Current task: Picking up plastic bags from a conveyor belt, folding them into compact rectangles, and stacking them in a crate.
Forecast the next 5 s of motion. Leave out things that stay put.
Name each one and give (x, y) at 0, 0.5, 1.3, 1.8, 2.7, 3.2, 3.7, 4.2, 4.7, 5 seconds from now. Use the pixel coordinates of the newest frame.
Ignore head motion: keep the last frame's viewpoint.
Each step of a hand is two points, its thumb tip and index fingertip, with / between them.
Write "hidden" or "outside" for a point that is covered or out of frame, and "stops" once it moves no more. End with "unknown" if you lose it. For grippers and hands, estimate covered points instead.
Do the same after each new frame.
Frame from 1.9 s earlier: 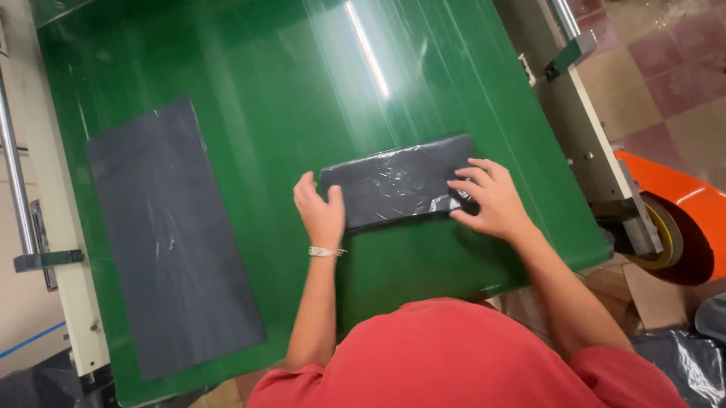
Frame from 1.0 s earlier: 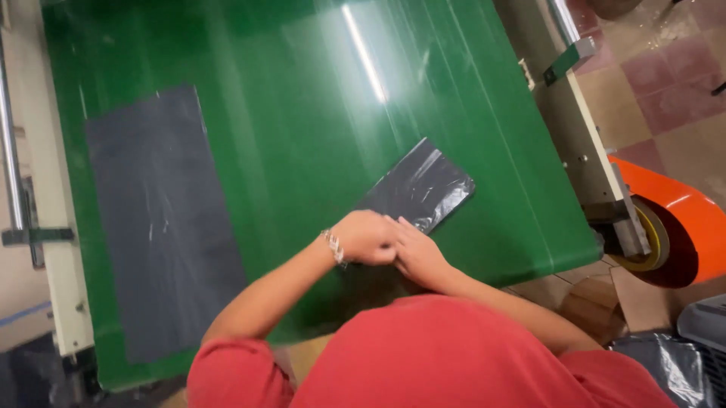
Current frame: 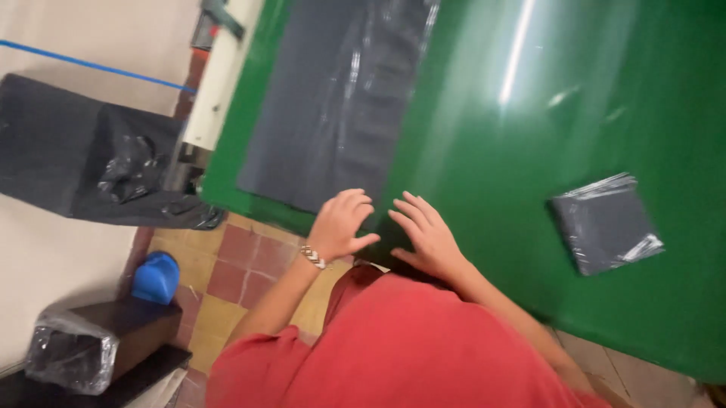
black plastic bag: (340, 96) (319, 76) (362, 64) (354, 51) (374, 38) (351, 43) (353, 46) (345, 103) (383, 103) (546, 183)
left hand: (380, 238)/(371, 208) (298, 188)/(302, 182) (322, 2)/outside (312, 37)/(305, 35) (376, 39)/(376, 2) outside/(311, 1) (305, 64)/(299, 65) (344, 70)/(343, 105) (374, 77)/(365, 68) (539, 160)/(528, 145)
right hand: (394, 251)/(391, 212) (351, 198)/(355, 196) outside (381, 60)/(389, 52) (425, 6)/outside (397, 64)/(387, 45) (353, 86)/(344, 49) (338, 146)/(326, 127) (382, 118)/(387, 119) (541, 209)/(577, 206)

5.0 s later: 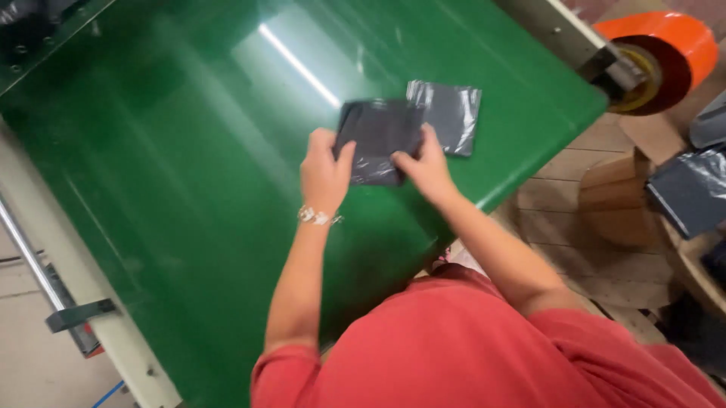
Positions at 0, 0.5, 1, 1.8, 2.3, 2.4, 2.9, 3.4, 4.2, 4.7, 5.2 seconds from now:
black plastic bag: (379, 141) (445, 119) (479, 119) (565, 303) outside outside outside outside outside outside outside
left hand: (350, 141)/(334, 141) (429, 103)/(409, 102) (464, 119)/(465, 99) (542, 304)/(532, 305) outside outside outside outside outside outside outside
right hand: (399, 155)/(412, 128) (465, 122)/(482, 95) (496, 119)/(528, 52) (597, 299)/(592, 286) outside outside outside outside outside outside outside

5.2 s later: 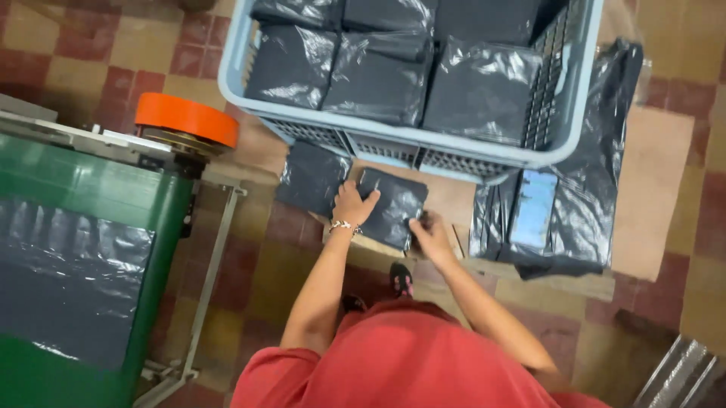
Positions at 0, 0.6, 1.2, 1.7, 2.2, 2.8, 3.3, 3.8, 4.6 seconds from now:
folded black plastic bag stack: (389, 209) (371, 220) (316, 60) hidden hidden hidden hidden hidden hidden
black plastic bag: (68, 281) (68, 281) (68, 281) (46, 285) (43, 281) (12, 268) (47, 248) outside (12, 258)
left hand: (381, 192)/(355, 184) (346, 219)/(325, 203) (196, 324)/(172, 314) (151, 357)/(110, 350) (125, 356)/(103, 353) outside outside outside (18, 269)/outside
right hand: (408, 219)/(422, 213) (367, 233)/(397, 230) (302, 52)/(355, 24) (126, 248)/(138, 220) (143, 238)/(148, 215) outside (13, 197)/outside outside outside

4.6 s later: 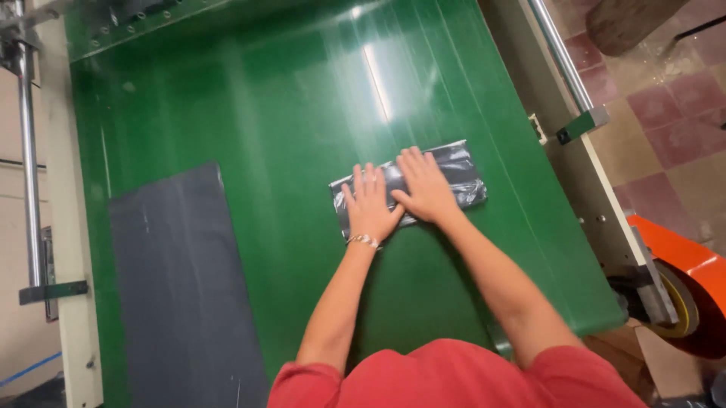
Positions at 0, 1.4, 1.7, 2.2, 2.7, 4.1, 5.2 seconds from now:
black plastic bag: (408, 189) (420, 237) stops
black plastic bag: (185, 292) (185, 292) (207, 283) (219, 257) (249, 218) (223, 245) (248, 266)
left hand: (403, 204)/(380, 172) (360, 285)/(341, 263) outside/(232, 391) (128, 403)/(132, 391) (127, 196)/(126, 192) (138, 308)/(136, 311) (186, 283)/(179, 275)
right hand: (392, 191)/(398, 157) (442, 274)/(444, 259) outside/(238, 407) (241, 362)/(236, 355) (212, 177)/(221, 171) (198, 297)/(176, 281) (215, 298)/(217, 297)

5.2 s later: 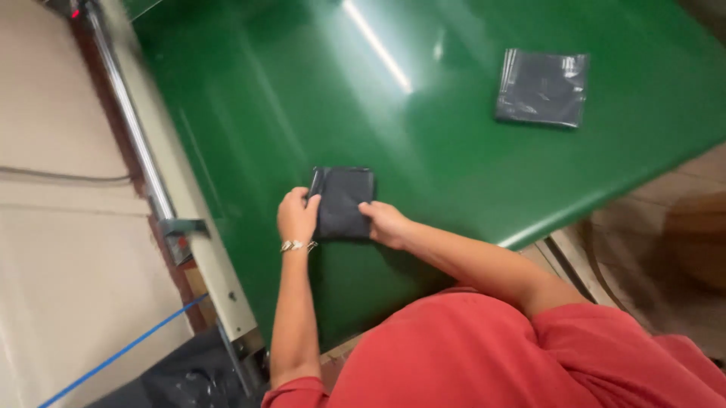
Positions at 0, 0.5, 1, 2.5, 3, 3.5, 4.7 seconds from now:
black plastic bag: (341, 203) (521, 104) (524, 94) outside outside outside hidden
left hand: (318, 196)/(308, 192) (502, 88)/(487, 85) (513, 77)/(494, 77) outside outside outside (715, 343)/(707, 338)
right hand: (350, 203)/(349, 205) (548, 119)/(580, 81) (565, 96)/(588, 61) outside outside outside outside

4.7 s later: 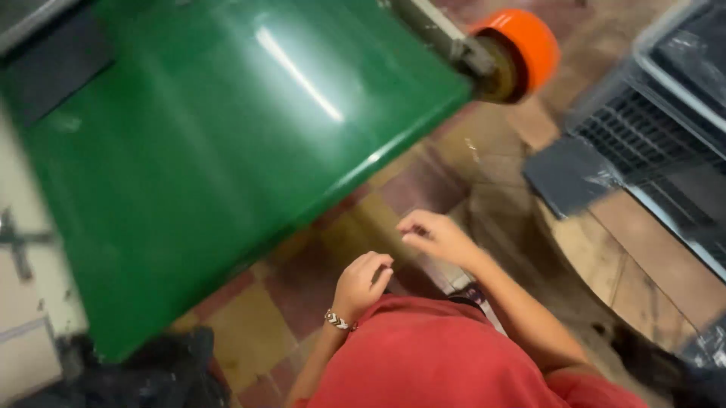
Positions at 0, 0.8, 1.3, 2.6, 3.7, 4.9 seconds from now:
black plastic bag: hidden (285, 60) (303, 78) (313, 84) (304, 81) (313, 97)
left hand: (392, 268)/(391, 266) (349, 232)/(339, 212) (349, 190)/(326, 168) (236, 56)/(227, 52) (262, 98)/(244, 83) (299, 99)/(308, 107)
right hand: (402, 237)/(402, 229) (385, 106)/(396, 93) (385, 104)/(402, 106) (310, 18)/outside (341, 64)/(337, 61) (337, 141)/(314, 136)

